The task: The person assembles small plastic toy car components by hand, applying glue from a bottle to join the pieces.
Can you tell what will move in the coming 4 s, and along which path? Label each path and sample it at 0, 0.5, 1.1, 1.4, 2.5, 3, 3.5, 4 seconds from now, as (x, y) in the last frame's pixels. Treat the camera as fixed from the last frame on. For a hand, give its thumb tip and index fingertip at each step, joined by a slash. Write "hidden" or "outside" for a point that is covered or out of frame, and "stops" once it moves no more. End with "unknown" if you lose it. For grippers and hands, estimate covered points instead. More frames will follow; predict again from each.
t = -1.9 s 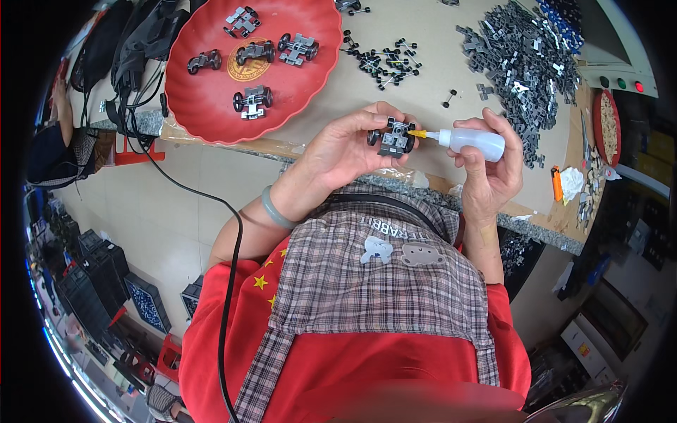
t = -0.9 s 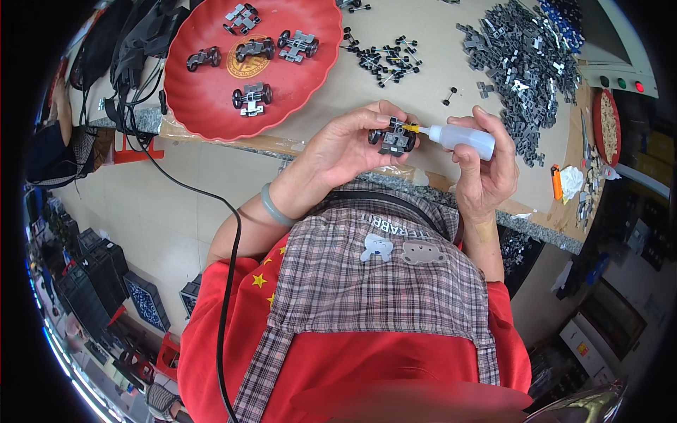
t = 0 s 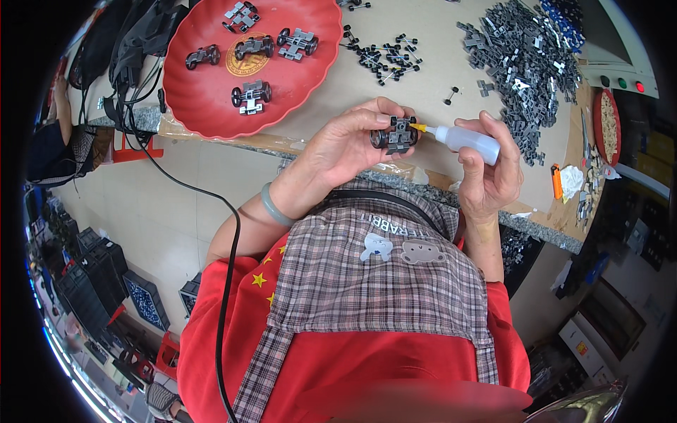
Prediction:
glue bottle with yellow nozzle: (467, 142) (460, 146) (463, 146) (474, 150) (488, 128) (479, 140) (470, 148) (505, 125)
right hand: (454, 148)/(481, 114) (457, 157)/(476, 114) (460, 153)/(478, 113) (467, 156)/(489, 122) (472, 129)/(484, 110) (474, 141)/(487, 114) (459, 148)/(489, 117) (487, 128)/(502, 113)

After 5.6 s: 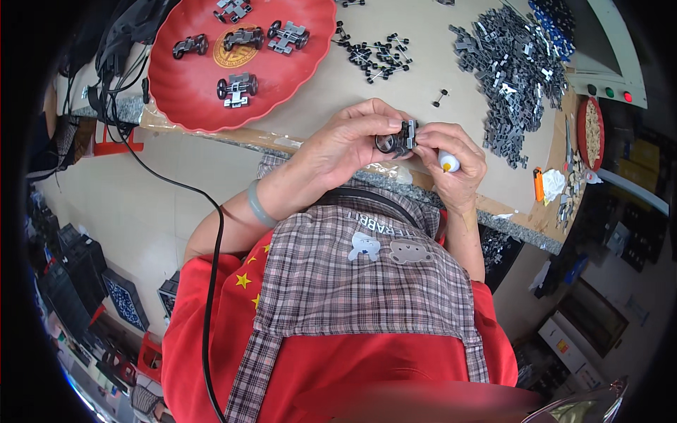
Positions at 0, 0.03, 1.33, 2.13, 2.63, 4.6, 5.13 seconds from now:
glue bottle with yellow nozzle: (449, 162) (448, 163) (444, 155) (436, 151) (437, 144) (452, 89) (443, 122)
gray toy car with black wheels: (395, 140) (393, 140) (395, 154) (401, 129) (401, 122) (275, 6) (275, 6)
gray toy car with black wheels: hidden hidden hidden hidden hidden (412, 100) (401, 144)
small flat gray plastic plate: (410, 134) (409, 134) (409, 151) hidden hidden hidden hidden
left hand: (390, 120)/(397, 121) (391, 121)/(398, 121) (398, 136)/(405, 126) (399, 142)/(400, 126) (399, 139)/(398, 125) (385, 112)/(392, 60) (394, 149)/(405, 122)
right hand: (413, 145)/(419, 135) (412, 146)/(418, 136) (407, 157)/(410, 136) (404, 149)/(412, 143) (404, 141)/(411, 146) (436, 102)/(432, 93) (423, 131)/(419, 126)

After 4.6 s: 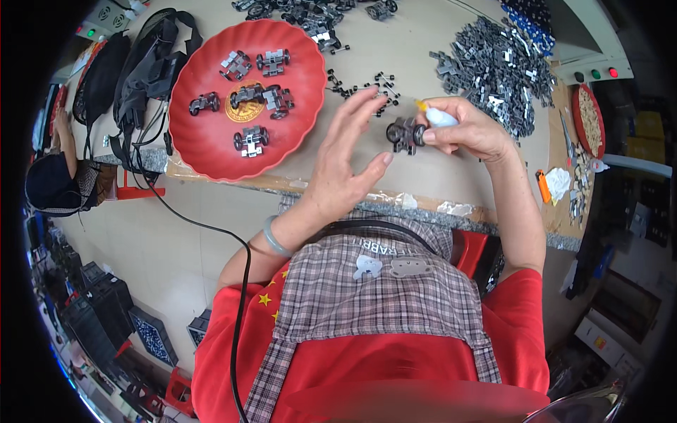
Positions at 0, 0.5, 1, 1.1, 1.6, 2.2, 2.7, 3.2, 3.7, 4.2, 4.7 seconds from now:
glue bottle with yellow nozzle: (439, 117) (437, 149) (443, 131) (444, 132) (439, 167) (425, 174) (427, 173) (424, 164) (434, 154) (434, 146) (433, 109)
gray toy car with black wheels: (405, 134) (403, 176) (386, 157) (381, 157) (380, 149) (383, 154) (386, 156) (384, 147) (395, 165) (387, 172) (388, 171)
thin axle with two small black wheels: (430, 126) (430, 126) (429, 128) (428, 129) (403, 147) (394, 153) (397, 152) hidden hidden hidden hidden
left hand: (382, 150)/(380, 102) (397, 181)/(403, 155) (386, 160)/(390, 136) (385, 157)/(388, 135) (386, 154)/(388, 129) (395, 166)/(396, 133) (393, 162)/(398, 137) (389, 150)/(392, 121) (382, 152)/(398, 148) (377, 154)/(389, 156) (376, 157)/(388, 155)
right hand: (426, 133)/(422, 124) (421, 160)/(417, 156) (442, 130)/(436, 120) (443, 131)/(438, 122) (409, 159)/(413, 147) (403, 167)/(402, 153) (398, 167)/(398, 153) (395, 158)/(403, 144) (405, 160)/(405, 146) (403, 156)/(405, 141) (418, 108)/(421, 99)

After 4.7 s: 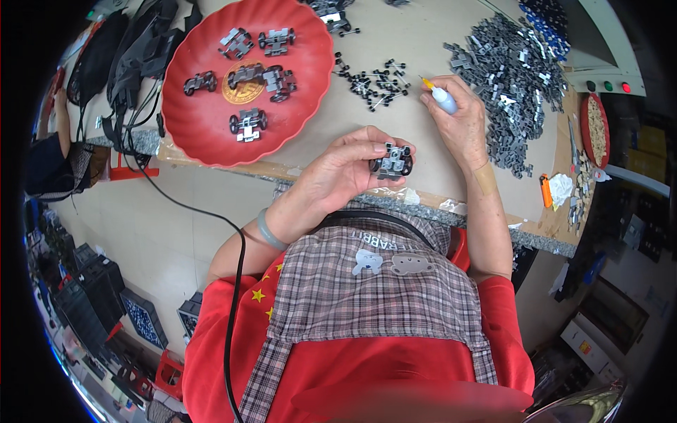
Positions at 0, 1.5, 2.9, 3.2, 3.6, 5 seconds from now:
glue bottle with yellow nozzle: (442, 99) (463, 158) (456, 161) (461, 165) (457, 164) (455, 167)
right hand: (427, 98)/(431, 88) (443, 162)/(462, 135) (447, 169)/(467, 134) (454, 172)/(475, 139) (444, 172)/(470, 139) (449, 177)/(467, 143)

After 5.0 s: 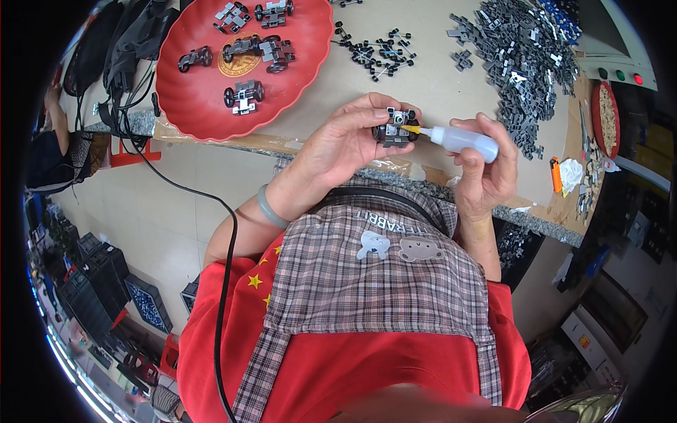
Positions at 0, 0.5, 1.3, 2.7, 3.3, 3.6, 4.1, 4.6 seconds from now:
glue bottle with yellow nozzle: (464, 142) (467, 148) (493, 105) (478, 96) (471, 111) (472, 118) (475, 130) (453, 153)
small flat gray plastic plate: hidden hidden hidden (461, 96) (455, 109) (457, 114) (449, 128) (421, 131)
left hand: (383, 111)/(400, 106) (382, 109)/(399, 101) (381, 112)/(396, 106) (384, 112)/(400, 108) (385, 112)/(402, 107) (387, 111)/(401, 108) (393, 112)/(405, 109) (401, 121)/(410, 122)
right hand: (458, 151)/(477, 117) (453, 154)/(483, 124) (478, 103)/(493, 92) (471, 97)/(466, 80) (465, 114)/(460, 96) (473, 122)/(462, 101) (454, 143)/(453, 113) (423, 149)/(429, 131)

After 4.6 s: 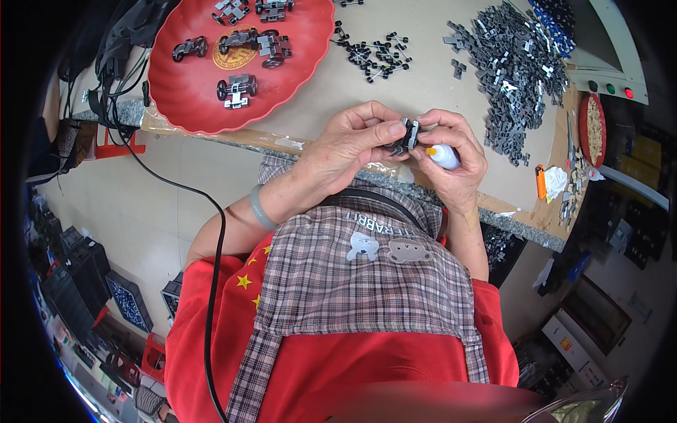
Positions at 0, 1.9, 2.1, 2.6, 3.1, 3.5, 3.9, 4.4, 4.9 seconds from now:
glue bottle with yellow nozzle: (443, 157) (439, 153) (443, 141) (455, 116) (402, 21) outside outside (436, 112) (416, 148)
gray toy car with black wheels: (398, 139) (405, 130) (407, 124) (415, 101) (267, 75) stops
gray toy car with black wheels: hidden hidden hidden outside outside outside outside (413, 85) (380, 99)
left hand: (394, 123)/(402, 125) (402, 141)/(403, 135) (401, 142)/(406, 126) (398, 137)/(398, 94) (391, 143)/(404, 128) (390, 145)/(404, 137) (390, 146)/(404, 138) (380, 118)/(379, 74) (367, 99)/(372, 86)
right hand: (413, 152)/(421, 134) (406, 149)/(416, 142) (414, 143)/(421, 141) (419, 112)/(427, 108) (370, 28)/(378, 12) outside outside (447, 85)/(404, 75) (416, 123)/(394, 123)

